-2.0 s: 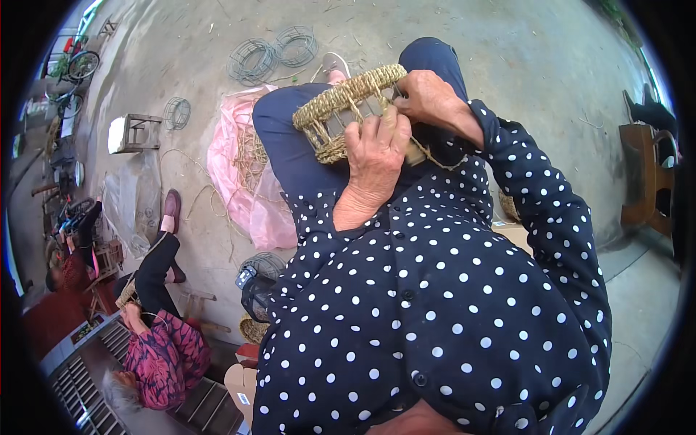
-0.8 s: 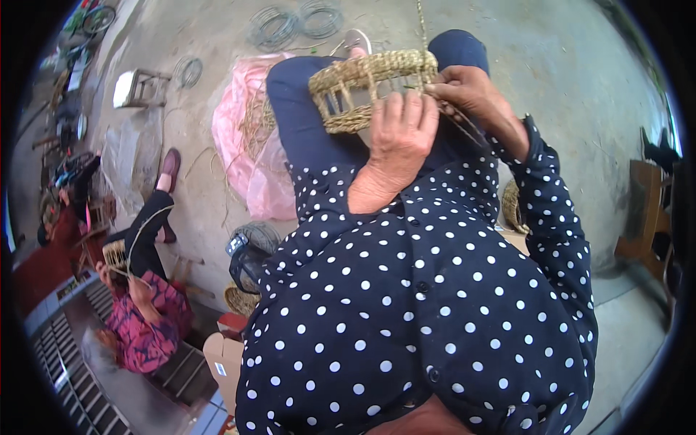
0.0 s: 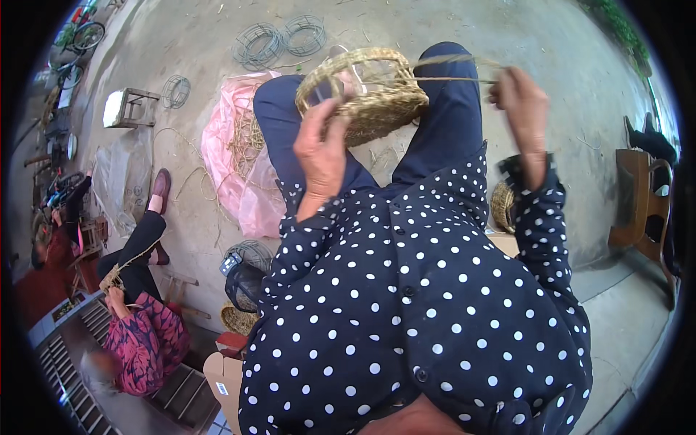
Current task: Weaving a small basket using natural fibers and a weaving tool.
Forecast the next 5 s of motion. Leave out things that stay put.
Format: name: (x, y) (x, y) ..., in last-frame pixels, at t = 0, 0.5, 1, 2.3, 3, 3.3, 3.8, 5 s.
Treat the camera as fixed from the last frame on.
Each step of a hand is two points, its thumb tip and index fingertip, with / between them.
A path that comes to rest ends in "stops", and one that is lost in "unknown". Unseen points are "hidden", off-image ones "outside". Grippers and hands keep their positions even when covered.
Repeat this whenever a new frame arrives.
small woven straw basket with wire ribs: (362, 96) (372, 92) (363, 108) (367, 112) (374, 95) (363, 104) (374, 94) (375, 99)
short twisted straw cord: (457, 76) (438, 146) (441, 168) (435, 153) (462, 133) (455, 139) (464, 100) (440, 107)
left hand: (346, 119)/(339, 104) (390, 124)/(383, 87) (393, 145)/(397, 129) (408, 153)/(414, 134) (390, 138)/(390, 109) (415, 137)/(419, 115) (370, 138)/(369, 113) (365, 146)/(364, 115)
right hand: (498, 74)/(497, 77) (419, 66)/(413, 69) (391, 112)/(402, 122) (414, 110)/(420, 108) (493, 95)/(482, 92) (412, 97)/(417, 104) (502, 90)/(490, 95) (453, 89)/(455, 89)

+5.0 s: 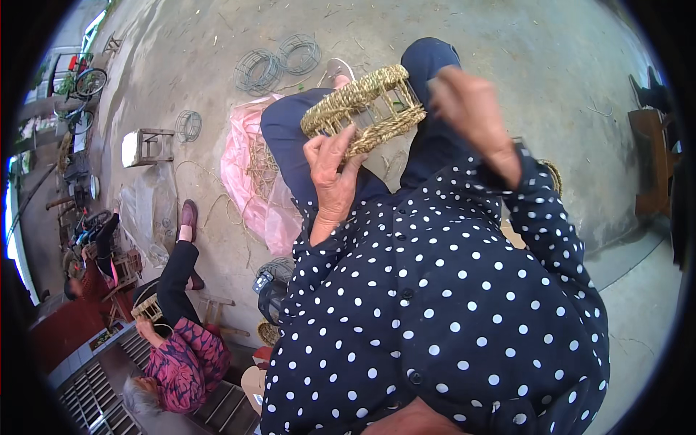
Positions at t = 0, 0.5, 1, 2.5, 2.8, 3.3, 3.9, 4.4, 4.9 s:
small woven straw basket with wire ribs: (363, 112) (354, 114) (359, 112) (353, 110) (349, 118) (350, 121) (355, 117) stops
short twisted straw cord: (427, 107) (430, 100) (433, 93) (431, 93) (420, 78) (398, 86) hidden hidden hidden
left hand: (363, 159)/(354, 130) (365, 158)/(361, 130) (364, 156)/(359, 129) (374, 155)/(356, 126) (401, 125)/(398, 97) (400, 129)/(393, 119) (368, 155)/(353, 130) (399, 147)/(391, 113) (397, 139)/(387, 114)
right hand: (436, 86)/(439, 85) (381, 111)/(383, 112) (441, 92)/(443, 99) (439, 81)/(432, 92) (428, 64)/(423, 70) (401, 84)/(400, 92) (378, 118)/(380, 126) (404, 109)/(404, 112) (398, 99)/(392, 100)

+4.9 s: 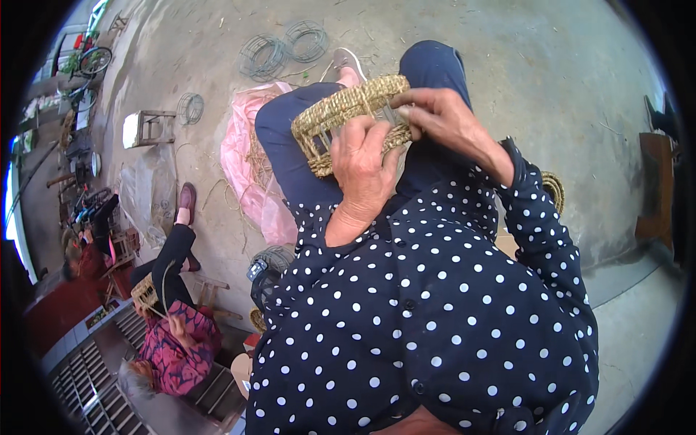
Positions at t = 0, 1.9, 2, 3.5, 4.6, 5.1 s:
long twisted straw cord: hidden (307, 165) (306, 163) (199, 204) (154, 67) (325, 22)
left hand: (397, 151)/(389, 126) (313, 185)/(310, 182) (308, 180)/(305, 177) (175, 209)/(178, 206) (147, 230)/(147, 225) (151, 220)/(156, 219)
right hand: (402, 111)/(396, 110) (477, 74)/(492, 54) (477, 74)/(492, 54) (452, 70)/(462, 47) outside unknown

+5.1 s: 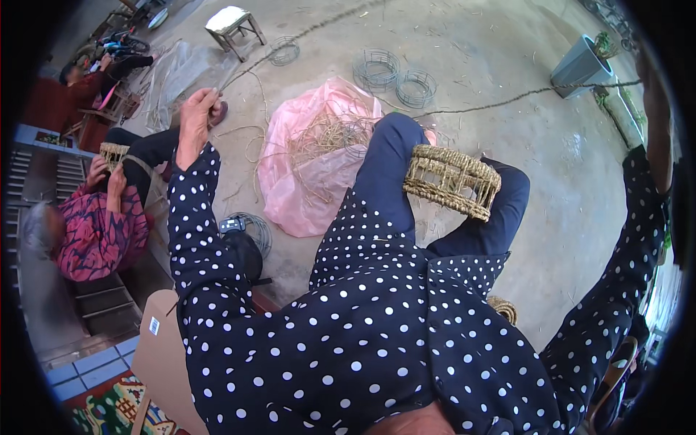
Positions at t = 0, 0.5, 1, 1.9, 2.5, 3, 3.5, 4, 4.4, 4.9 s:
small woven straw basket with wire ribs: (452, 182) (452, 182) (452, 182) (452, 182) (452, 182) (452, 182) (452, 182) (452, 182) (467, 185) (496, 196)
long twisted straw cord: (489, 105) (446, 26) (461, 106) (536, 194) (512, 225) (505, 222) (485, 236) (503, 227) (512, 262) (490, 206)
left hand: (216, 89)/(220, 93) (210, 90)/(213, 88) (274, 72)/(275, 71) (354, 132)/(361, 128) (495, 218)/(502, 216) (383, 154)/(392, 146) (445, 225)/(451, 219) (473, 211)/(485, 203) (482, 206)/(482, 197) (477, 193)/(490, 186)

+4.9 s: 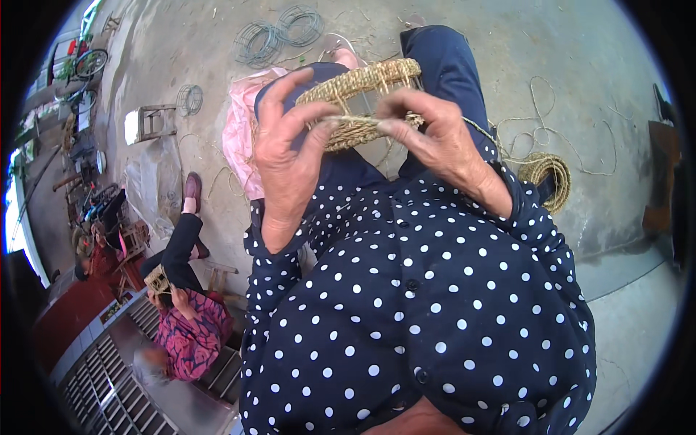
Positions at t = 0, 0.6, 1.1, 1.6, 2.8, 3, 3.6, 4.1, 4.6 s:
small woven straw basket with wire ribs: (359, 104) (360, 103) (347, 111) (347, 112) (349, 118) (350, 116) (355, 107) stops
long twisted straw cord: (364, 120) (399, 110) (356, 109) (359, 115) (450, 109) (466, 118) (421, 107) (478, 132) (384, 100)
left hand: (334, 124)/(333, 108) (348, 113)/(350, 106) (320, 123)/(320, 112) (348, 120)/(335, 107) (369, 153)/(350, 119) (376, 155)/(361, 120) (335, 152)/(325, 130) (342, 151)/(326, 125) (358, 118)/(355, 99)
right hand: (384, 127)/(383, 115) (400, 117)/(397, 104) (369, 117)/(366, 105) (365, 122)/(361, 106) (373, 132)/(367, 124) (383, 119)/(378, 109) (451, 104)/(453, 105) (502, 83)/(489, 83) (400, 110)/(394, 100)

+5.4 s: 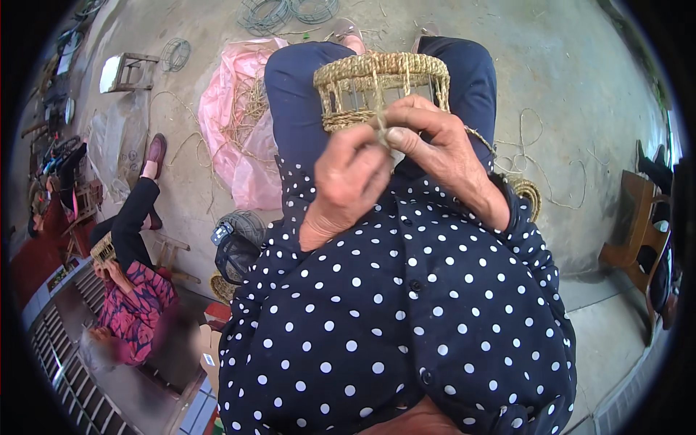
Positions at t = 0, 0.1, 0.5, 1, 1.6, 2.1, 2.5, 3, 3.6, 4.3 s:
small woven straw basket with wire ribs: (381, 91) (381, 91) (371, 94) (371, 92) (361, 95) (373, 93) (373, 91) (369, 89) (372, 92) (372, 98)
long twisted straw cord: (387, 135) (408, 149) (381, 88) (377, 106) (342, 95) (364, 104) (357, 98) (352, 97) (354, 106) (354, 117)
left hand: (388, 156)/(386, 145) (397, 174)/(399, 162) (350, 109)/(352, 92) (354, 100)/(350, 92) (328, 101)/(332, 101) (360, 104)/(352, 89) (358, 105)/(346, 89) (352, 105)/(337, 88) (352, 118)/(349, 96) (372, 145)/(352, 107)
right hand: (388, 136)/(384, 127) (412, 106)/(398, 100) (415, 102)/(400, 83) (401, 121)/(387, 104) (349, 104)/(352, 92) (373, 109)/(365, 94) (370, 113)/(354, 99) (370, 120)/(365, 110) (375, 114)/(362, 104) (371, 125)/(362, 120)

